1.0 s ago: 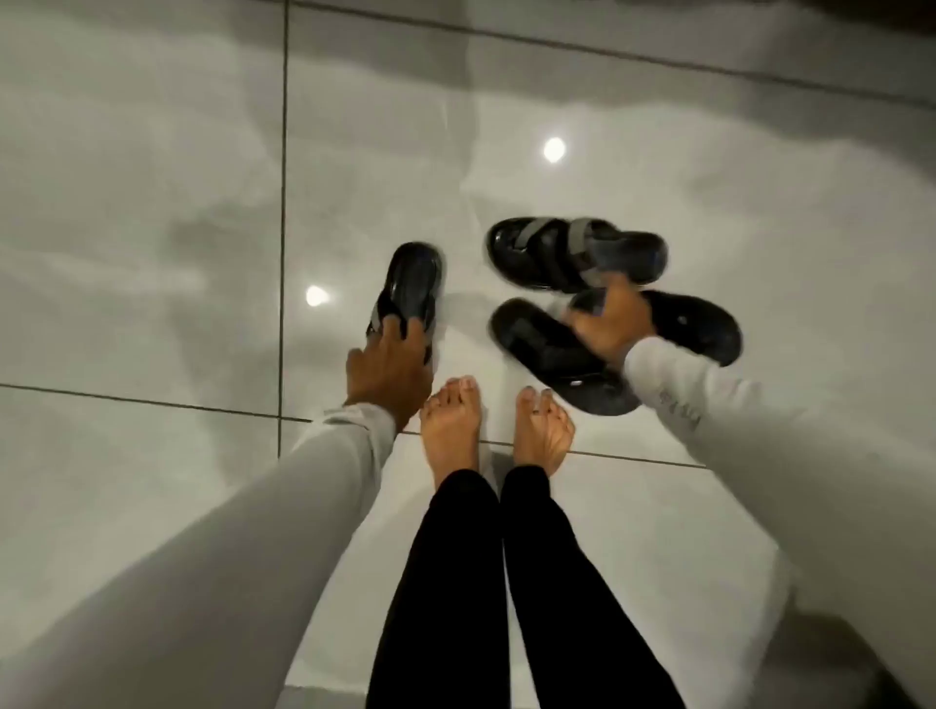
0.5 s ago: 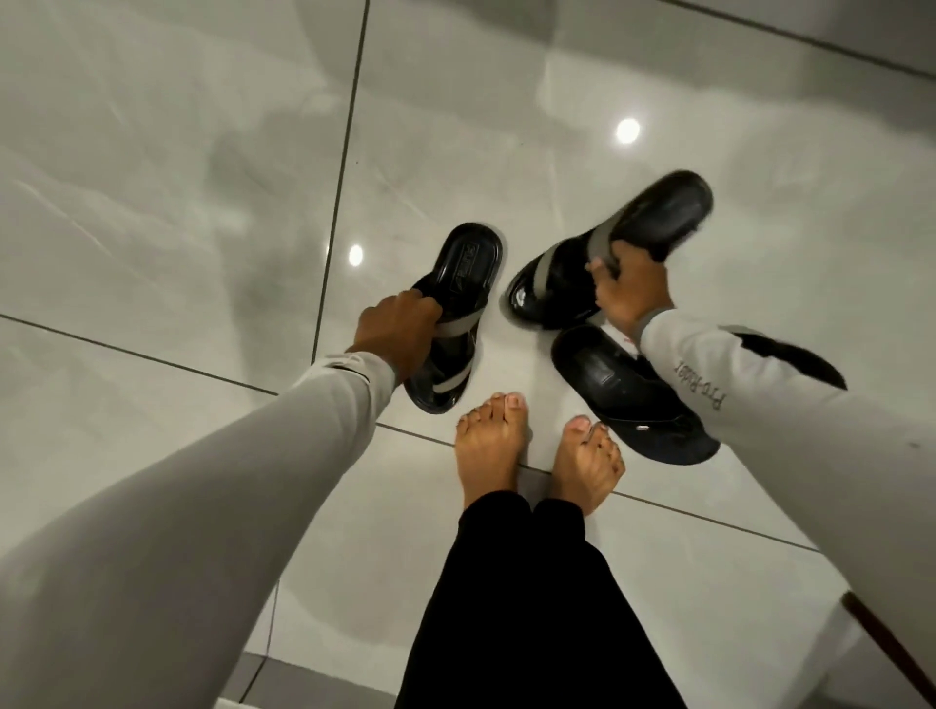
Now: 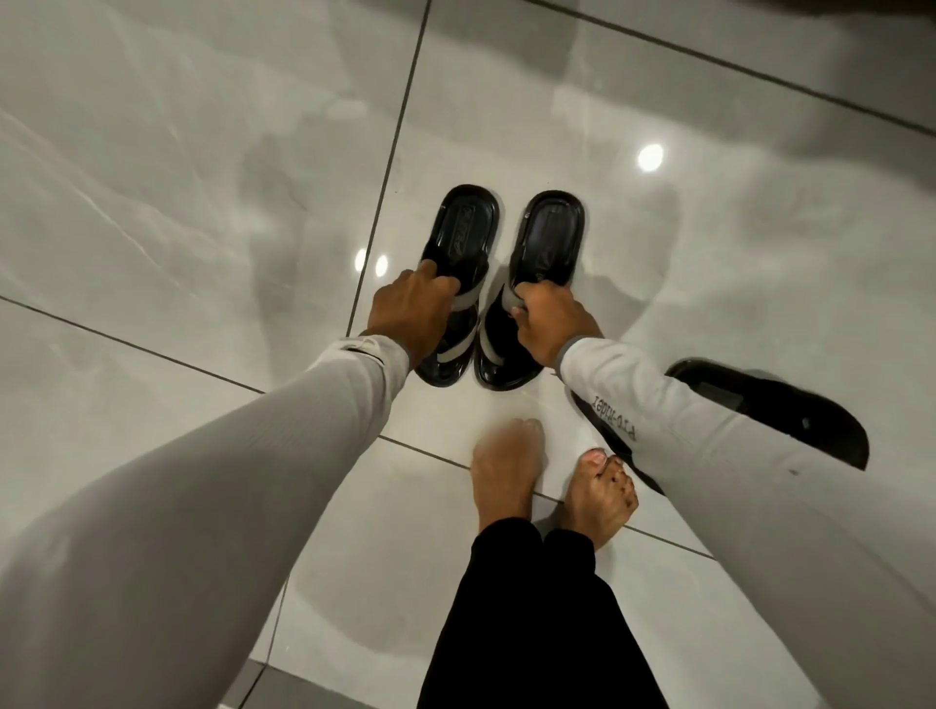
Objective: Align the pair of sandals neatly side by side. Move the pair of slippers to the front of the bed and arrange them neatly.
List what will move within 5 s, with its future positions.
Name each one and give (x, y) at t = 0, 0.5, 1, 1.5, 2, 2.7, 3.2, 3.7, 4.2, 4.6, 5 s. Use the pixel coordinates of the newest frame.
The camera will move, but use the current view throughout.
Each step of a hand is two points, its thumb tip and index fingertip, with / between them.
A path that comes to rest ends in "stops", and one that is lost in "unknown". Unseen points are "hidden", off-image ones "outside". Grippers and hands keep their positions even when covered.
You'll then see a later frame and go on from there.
plain black slipper: (614, 434) (614, 434) (614, 434) (642, 427) (699, 363) (718, 371) (730, 365) (878, 292) (912, 289) (919, 286) (919, 286)
plain black slipper: (771, 415) (771, 415) (771, 415) (766, 420) (839, 394) (833, 383) (837, 372) outside outside outside outside
left hand: (439, 302)/(443, 294) (443, 298)/(440, 270) (498, 360)/(496, 335) (723, 478)/(689, 433) (739, 437)/(733, 409) (753, 441)/(773, 404) (770, 426)/(788, 361) outside outside (828, 410)/(866, 323) (488, 410)/(487, 314)
right hand: (520, 310)/(520, 313) (536, 344)/(543, 278) (659, 420)/(673, 353) (835, 465)/(800, 424) (845, 462)/(851, 440) (837, 474)/(826, 441) (842, 445)/(848, 389) outside outside outside (631, 430)/(649, 335)

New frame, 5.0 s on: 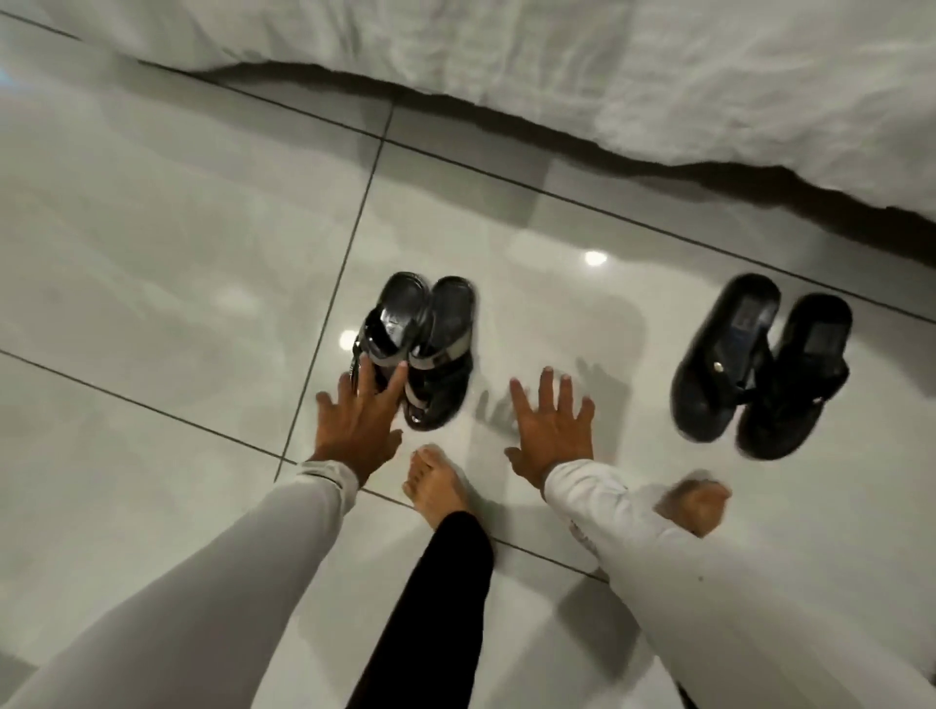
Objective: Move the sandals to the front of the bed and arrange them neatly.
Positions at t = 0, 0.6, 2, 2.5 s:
black sandal with grey straps: (389, 336) (387, 327) (422, 241) (417, 241)
black sandal with grey straps and red tag: (442, 352) (442, 346) (473, 260) (471, 263)
left hand: (399, 433)/(399, 361) (401, 372)/(373, 319) (430, 271)/(410, 217) (434, 277)/(420, 232)
right hand: (507, 448)/(517, 378) (435, 403)/(448, 334) (474, 302)/(476, 236) (468, 305)/(471, 236)

